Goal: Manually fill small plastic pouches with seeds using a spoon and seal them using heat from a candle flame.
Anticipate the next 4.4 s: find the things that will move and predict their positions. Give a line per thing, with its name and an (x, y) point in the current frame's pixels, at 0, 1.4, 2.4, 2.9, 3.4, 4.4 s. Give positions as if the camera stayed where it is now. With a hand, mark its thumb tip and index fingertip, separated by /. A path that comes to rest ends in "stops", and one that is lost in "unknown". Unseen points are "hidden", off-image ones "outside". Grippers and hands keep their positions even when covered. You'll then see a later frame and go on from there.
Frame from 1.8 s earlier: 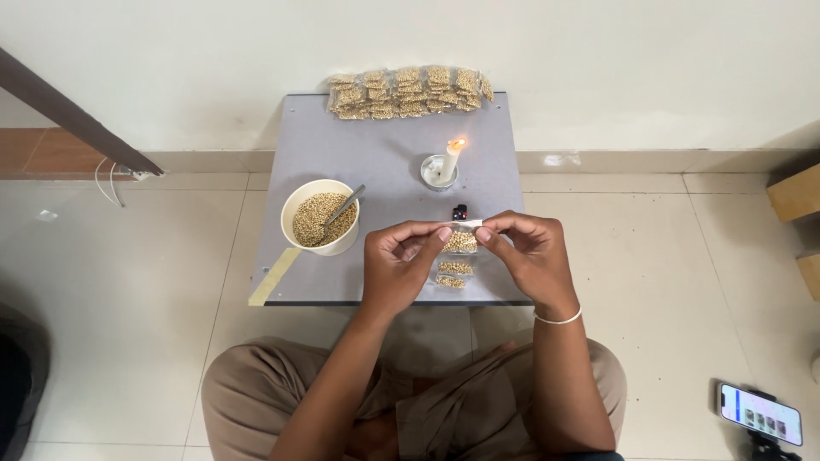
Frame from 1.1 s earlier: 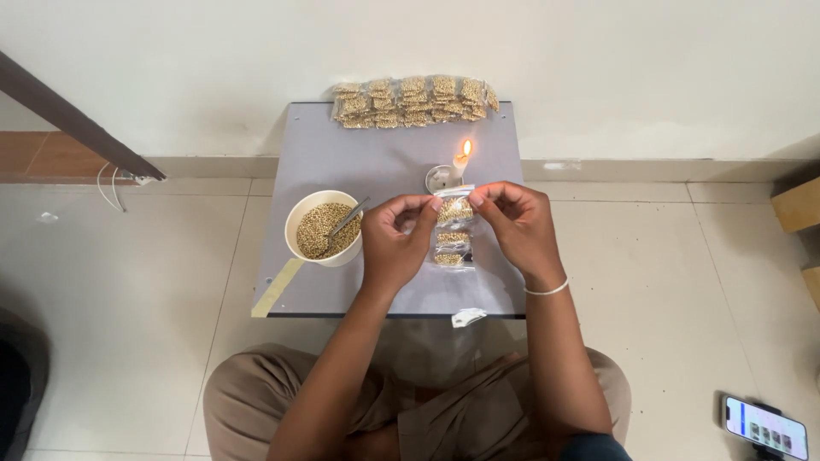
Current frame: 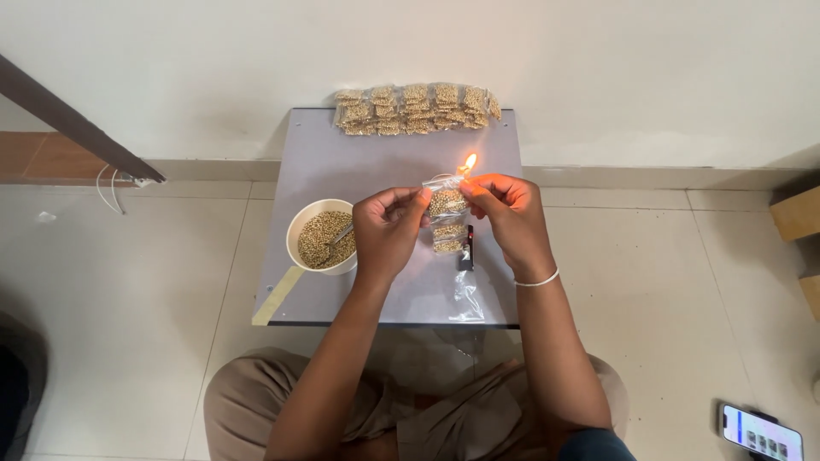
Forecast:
clear plastic strip of seed pouches: (448, 228) (470, 222) (510, 248) (515, 284) (497, 293) (477, 331)
left hand: (426, 192)/(427, 195) (451, 183)/(453, 184) (492, 233)/(483, 216) (506, 288)/(496, 274) (497, 297)/(488, 264) (460, 314)/(460, 299)
right hand: (467, 187)/(461, 193) (497, 178)/(491, 187) (541, 217)/(536, 219) (537, 253)/(534, 252) (543, 267)/(542, 249) (505, 307)/(514, 286)

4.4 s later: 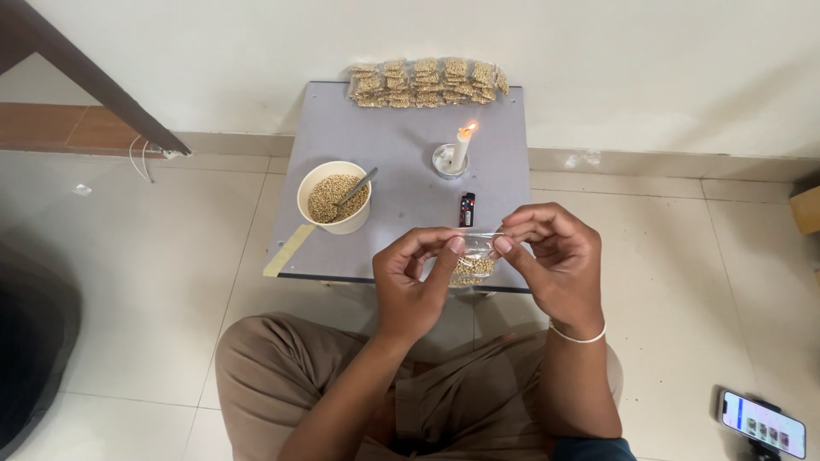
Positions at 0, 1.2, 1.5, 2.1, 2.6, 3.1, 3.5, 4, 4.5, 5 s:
clear plastic strip of seed pouches: (473, 262) (465, 268) (465, 269) (460, 264) (468, 267) (460, 259) (453, 262) (453, 252) (460, 240) (466, 227)
left hand: (458, 246)/(459, 234) (460, 266)/(455, 247) (454, 265)/(451, 248) (451, 256)/(444, 245) (458, 258)/(456, 243) (452, 241)/(452, 235) (445, 242)/(445, 237) (447, 227)/(448, 222) (453, 215)/(455, 210) (454, 197)/(455, 194)
right hand: (499, 241)/(508, 222) (482, 263)/(482, 245) (483, 260)/(483, 246) (475, 253)/(480, 242) (481, 251)/(484, 243) (480, 242)/(478, 220) (484, 228)/(478, 189) (478, 224)/(474, 220) (481, 212)/(479, 208) (486, 196)/(484, 194)

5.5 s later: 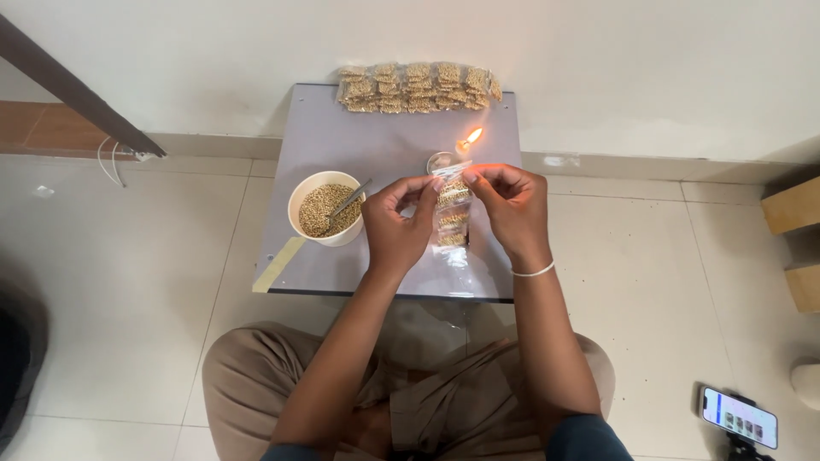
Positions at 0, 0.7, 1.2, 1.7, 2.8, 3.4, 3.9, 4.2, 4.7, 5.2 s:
clear plastic strip of seed pouches: (452, 215) (454, 201) (462, 198) (474, 197) (488, 278) (478, 334) (438, 305) (448, 342) (433, 339) (393, 323)
left hand: (441, 184)/(438, 179) (443, 167)/(440, 166) (451, 163)/(450, 161) (466, 158)/(465, 159) (484, 273)/(449, 219) (477, 348)/(428, 269) (423, 277)/(428, 241) (430, 308)/(415, 255) (442, 361)/(430, 309) (381, 307)/(387, 294)
right hand: (469, 174)/(467, 175) (472, 162)/(467, 162) (485, 157)/(477, 159) (498, 156)/(492, 159) (512, 250)/(508, 239) (486, 276)/(480, 237) (461, 353)/(460, 294) (457, 376)/(426, 282) (446, 340)/(430, 322) (413, 363)/(393, 346)

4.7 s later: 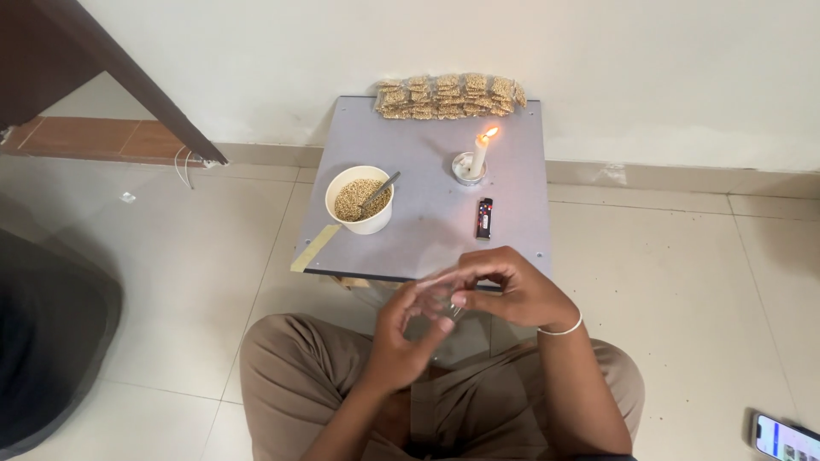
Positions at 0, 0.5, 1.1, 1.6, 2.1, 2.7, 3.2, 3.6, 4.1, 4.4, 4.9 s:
clear plastic strip of seed pouches: (442, 300) (409, 292) (368, 288) (368, 304) (367, 303) (364, 300) (360, 297) stops
metal spoon: (377, 193) (377, 193) (377, 200) (381, 188) (387, 198) (379, 202) (375, 167) (371, 166) (375, 168) stops
left hand: (450, 320)/(441, 274) (399, 277)/(405, 266) (345, 254)/(350, 247) (337, 244)/(340, 238) (345, 231)/(347, 224) (344, 226)/(347, 220) (346, 227)/(353, 223) (351, 227)/(359, 224) (352, 227)/(358, 227) (352, 223)/(357, 226) (351, 219)/(358, 225)
right hand: (453, 300)/(439, 282) (425, 325)/(408, 309) (396, 187)/(403, 181) (395, 172)/(398, 181) (399, 181)/(401, 190) (391, 186)/(391, 193) (399, 145)/(397, 154) (388, 142)/(389, 153) (390, 146)/(387, 149) (390, 144)/(388, 149) (381, 151)/(383, 158)

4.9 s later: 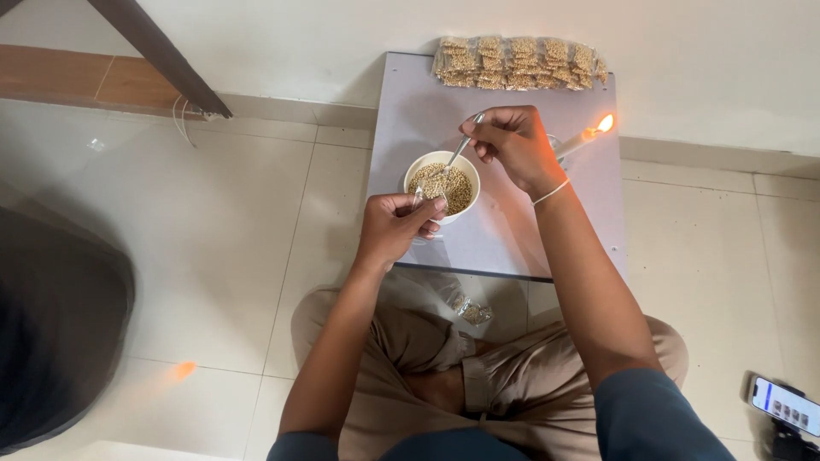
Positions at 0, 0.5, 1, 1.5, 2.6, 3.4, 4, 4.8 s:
clear plastic strip of seed pouches: (445, 278) (447, 279) (462, 295) (489, 333) (605, 367) (603, 334) (601, 310) (585, 305)
metal spoon: (457, 151) (455, 158) (494, 237) (522, 156) (501, 189) stops
left hand: (438, 202)/(439, 207) (431, 190)/(439, 197) (450, 230)/(463, 210) (506, 245)/(515, 221) (622, 400)/(638, 385) (595, 319)/(597, 307) (602, 310)/(604, 296) (577, 291)/(577, 277)
right hand: (470, 128)/(471, 135) (462, 133)/(464, 139) (507, 210)/(511, 214) (518, 161)/(516, 169) (687, 415)/(621, 364) (615, 303)/(609, 300) (622, 277)/(610, 280) (599, 287)/(602, 279)

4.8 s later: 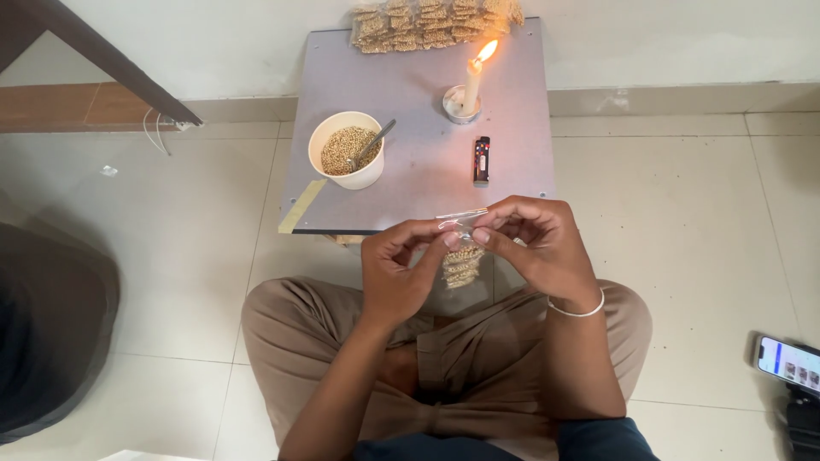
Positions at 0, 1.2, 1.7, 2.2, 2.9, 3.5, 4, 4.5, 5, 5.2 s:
clear plastic strip of seed pouches: (463, 254) (459, 238) (464, 245) (453, 248) (457, 251) (460, 242) (456, 230) (456, 227) stops
left hand: (450, 239)/(450, 224) (443, 232)/(429, 213) (443, 235)/(440, 217) (442, 238)/(440, 224) (447, 230)/(452, 217) (445, 222)/(450, 208) (443, 214)/(449, 206) (445, 207)/(448, 201) (462, 206)/(462, 198) (455, 209)/(457, 199)
right hand: (479, 234)/(480, 225) (483, 221)/(483, 207) (482, 227)/(486, 210) (474, 233)/(471, 220) (472, 235)/(473, 223) (481, 216)/(481, 213) (481, 208)/(478, 205) (482, 207)/(479, 204) (477, 210)/(475, 197) (481, 204)/(480, 201)

